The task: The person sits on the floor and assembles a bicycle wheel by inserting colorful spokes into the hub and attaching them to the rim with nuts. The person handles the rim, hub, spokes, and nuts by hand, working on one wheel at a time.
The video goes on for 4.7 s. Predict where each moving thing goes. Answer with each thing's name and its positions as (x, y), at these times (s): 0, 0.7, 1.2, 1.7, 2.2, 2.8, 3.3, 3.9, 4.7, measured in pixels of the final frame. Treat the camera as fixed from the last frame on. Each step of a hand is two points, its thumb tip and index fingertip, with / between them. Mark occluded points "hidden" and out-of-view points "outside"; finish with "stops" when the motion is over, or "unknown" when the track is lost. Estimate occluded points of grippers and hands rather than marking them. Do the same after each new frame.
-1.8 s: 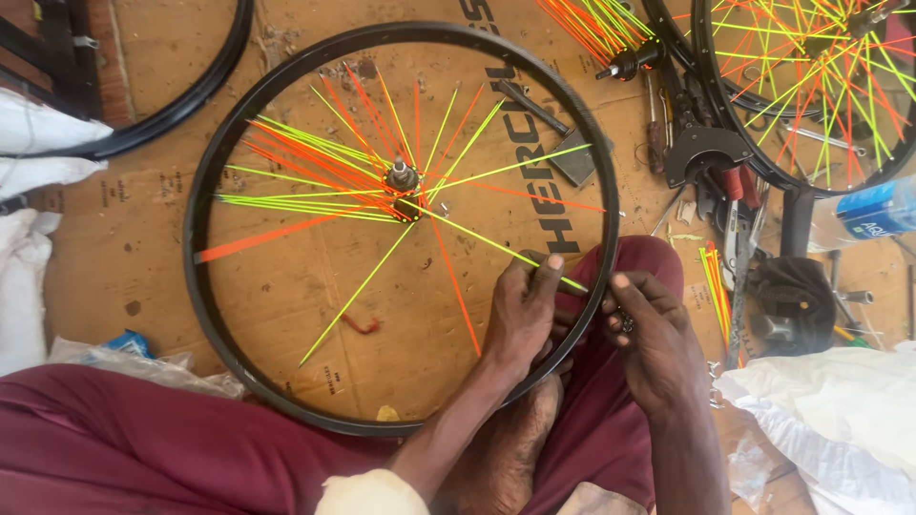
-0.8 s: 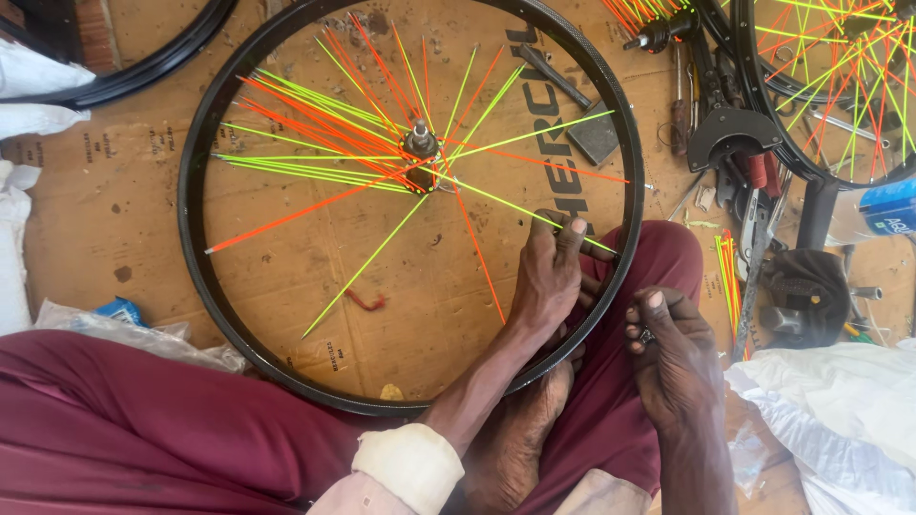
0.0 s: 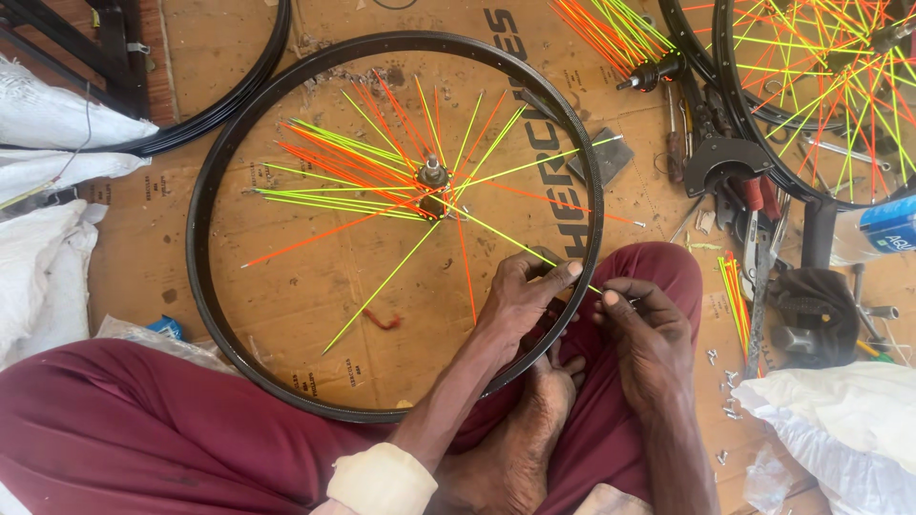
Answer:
black bicycle rim: (395, 226) (392, 227) (394, 226) (408, 226) (427, 229) (433, 221) (408, 215) stops
handful of silver spoke nuts: (630, 305) (614, 310) (614, 323) (627, 323) (655, 349) (649, 349) (635, 344) (625, 342) (611, 340)
left hand: (579, 265)/(572, 279) (521, 243)/(506, 248) (490, 264)/(499, 262) (541, 312)/(537, 320) (588, 273)/(583, 277) (597, 262)/(587, 271) (594, 265)/(584, 281) (582, 266)/(572, 289) (477, 241)/(460, 220)
right hand: (614, 298)/(614, 287) (620, 278)/(604, 277) (614, 284)/(609, 272) (643, 282)/(625, 275) (673, 324)/(671, 312) (666, 316)/(660, 312) (642, 317)/(643, 304) (616, 314)/(618, 302) (619, 293)/(612, 285)

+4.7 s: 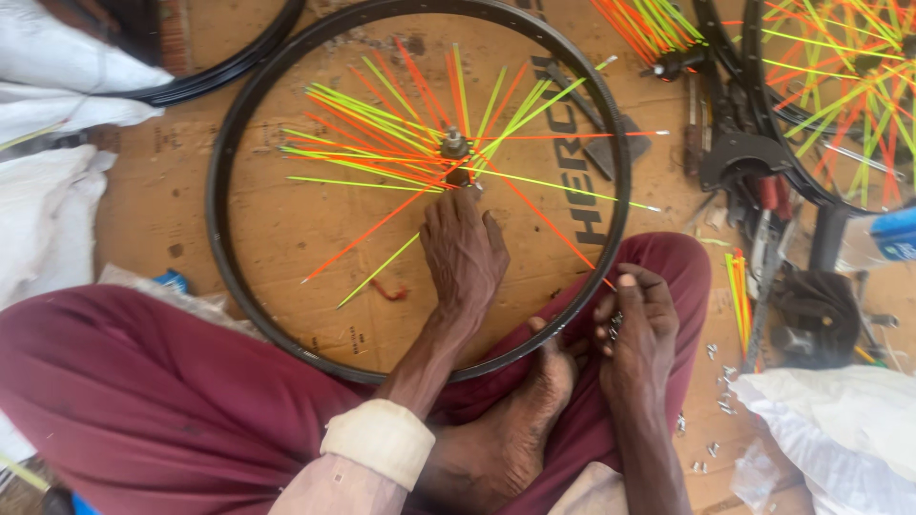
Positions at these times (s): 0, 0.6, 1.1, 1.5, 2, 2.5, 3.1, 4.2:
black bicycle rim: (418, 189) (422, 192) (429, 183) (423, 184) (423, 186) (422, 188) (446, 198) (424, 202)
handful of silver spoke nuts: (615, 326) (617, 323) (611, 338) (610, 346) (610, 355) hidden hidden (646, 358)
left hand: (490, 219)/(474, 196) (439, 237)/(429, 227) (527, 223)/(528, 230) (530, 197)/(528, 206) (452, 159)/(448, 145) (452, 213)/(439, 179) (438, 136)/(455, 142) (455, 207)/(474, 209)
right hand: (628, 280)/(621, 272) (635, 280)/(627, 271) (607, 295)/(575, 285) (598, 289)/(575, 277) (620, 302)/(590, 297) (603, 310)/(576, 320) (595, 300)/(594, 320) (661, 322)/(651, 321)

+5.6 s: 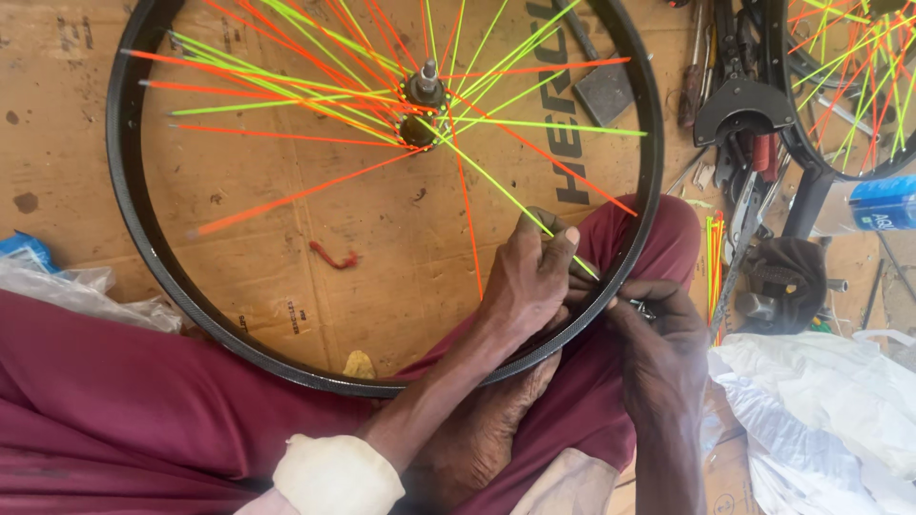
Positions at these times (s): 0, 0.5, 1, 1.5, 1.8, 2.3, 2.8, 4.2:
black bicycle rim: (385, 154) (393, 145) (382, 141) (384, 141) (386, 142) (388, 140) (389, 137) (402, 137)
hub with orange and yellow spokes: (422, 112) (421, 107) (426, 105) (425, 105) (425, 107) (422, 108) (424, 107) (434, 97)
handful of silver spoke nuts: (641, 308) (637, 306) (628, 301) (630, 304) (628, 306) (626, 307) (623, 306) (649, 329)
left hand: (573, 230)/(560, 236) (565, 231)/(552, 229) (592, 271)/(599, 240) (592, 270)/(605, 223) (593, 271)/(612, 218) (584, 275)/(602, 224) (584, 274)/(608, 225) (586, 229)/(570, 240)
right hand: (614, 302)/(627, 293) (605, 297)/(620, 288) (595, 291)/(597, 280) (596, 296)/(599, 283) (596, 295)/(599, 284) (596, 291)/(599, 280) (596, 291)/(595, 283) (662, 289)/(652, 278)

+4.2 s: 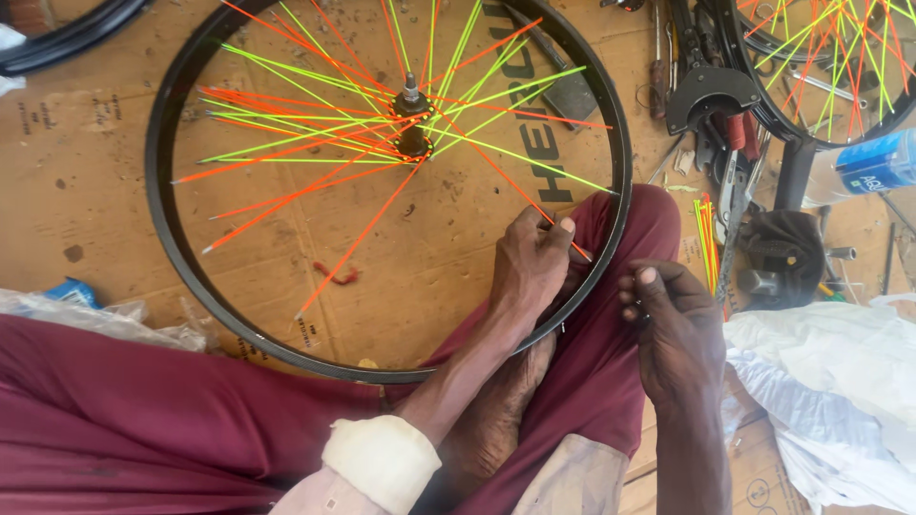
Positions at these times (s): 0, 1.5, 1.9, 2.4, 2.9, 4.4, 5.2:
black bicycle rim: (388, 160) (389, 163) (387, 158) (389, 158) (401, 158) (436, 125) (428, 159)
hub with orange and yellow spokes: (412, 122) (412, 125) (415, 125) (413, 125) (414, 121) (424, 107) (430, 89)
handful of silver spoke nuts: (640, 310) (634, 295) (633, 293) hidden hidden hidden hidden
left hand: (568, 222)/(556, 235) (575, 224)/(544, 207) (588, 255)/(593, 219) (590, 241)/(595, 195) (589, 242)/(598, 197) (513, 151)/(520, 153) (428, 98)/(421, 83)
right hand: (646, 270)/(636, 262) (603, 270)/(605, 262) (604, 272)/(605, 262) (585, 315)/(589, 297) (575, 329)/(580, 315) (591, 240)/(600, 275) (590, 262)/(581, 289)

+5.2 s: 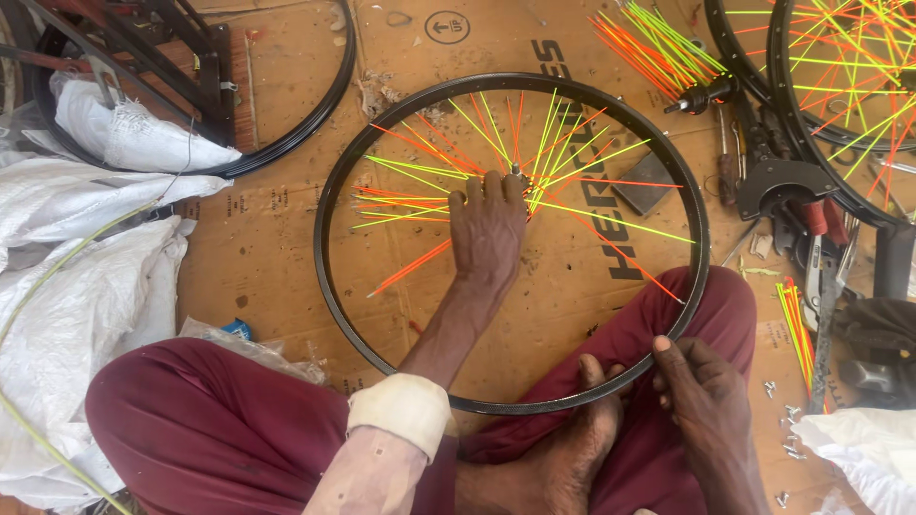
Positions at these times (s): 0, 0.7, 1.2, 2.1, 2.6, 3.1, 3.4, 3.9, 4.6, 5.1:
black bicycle rim: (511, 243) (513, 241) (514, 241) (498, 265) (499, 262) (498, 261) (488, 261) (476, 260) stops
hub with orange and yellow spokes: (515, 189) (516, 197) (515, 197) (497, 220) (498, 218) (499, 223) stops
handful of silver spoke nuts: hidden hidden hidden hidden (719, 379) (708, 378) (744, 367) (727, 369) (722, 369) (720, 366)
left hand: (513, 196)/(509, 185) (493, 204)/(495, 192) (545, 224)/(531, 221) (477, 204)/(495, 207) (529, 245)/(524, 259) (497, 264)/(509, 266) (589, 289)/(546, 282) (646, 328)/(656, 311) (656, 331)/(659, 317) (667, 336)/(664, 306)
right hand: (664, 343)/(656, 369) (665, 351)/(653, 358) (650, 344)/(641, 374) (664, 320)/(665, 352) (719, 349)/(710, 335) (721, 345)/(709, 329) (713, 351)/(710, 336) (687, 356)/(693, 344) (686, 360)/(692, 352) (683, 354)/(694, 347)

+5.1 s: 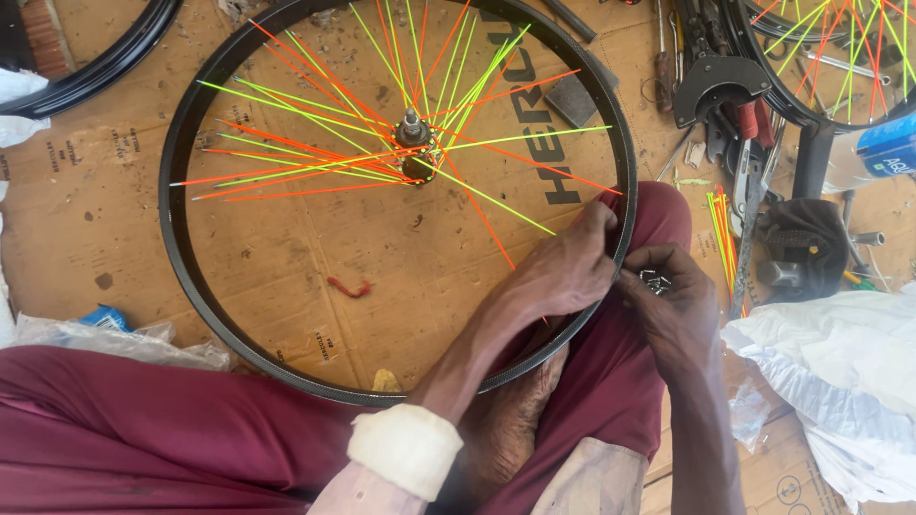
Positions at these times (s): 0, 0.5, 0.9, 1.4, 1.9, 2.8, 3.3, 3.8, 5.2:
black bicycle rim: (398, 186) (400, 191) (403, 191) (405, 191) (411, 185) (406, 189) (401, 189) (403, 187) (415, 192)
handful of silver spoke nuts: (654, 282) (663, 297) (652, 300) (652, 304) (651, 303) (648, 302) (643, 309) (642, 305) (652, 314)
left hand: (603, 257)/(599, 226) (604, 244)/(598, 206) (598, 245)/(596, 199) (608, 233)/(599, 201) (600, 315)/(582, 273) (602, 274)/(604, 251) (595, 266)/(600, 244) (598, 266)/(599, 248) (599, 255)/(612, 208)
right hand: (618, 274)/(629, 265) (662, 272)/(664, 261) (660, 279)/(662, 262) (657, 273)/(657, 257) (656, 272)/(652, 254) (618, 294)/(625, 285) (613, 302)/(619, 292) (611, 296)/(621, 286) (654, 288)/(650, 269)

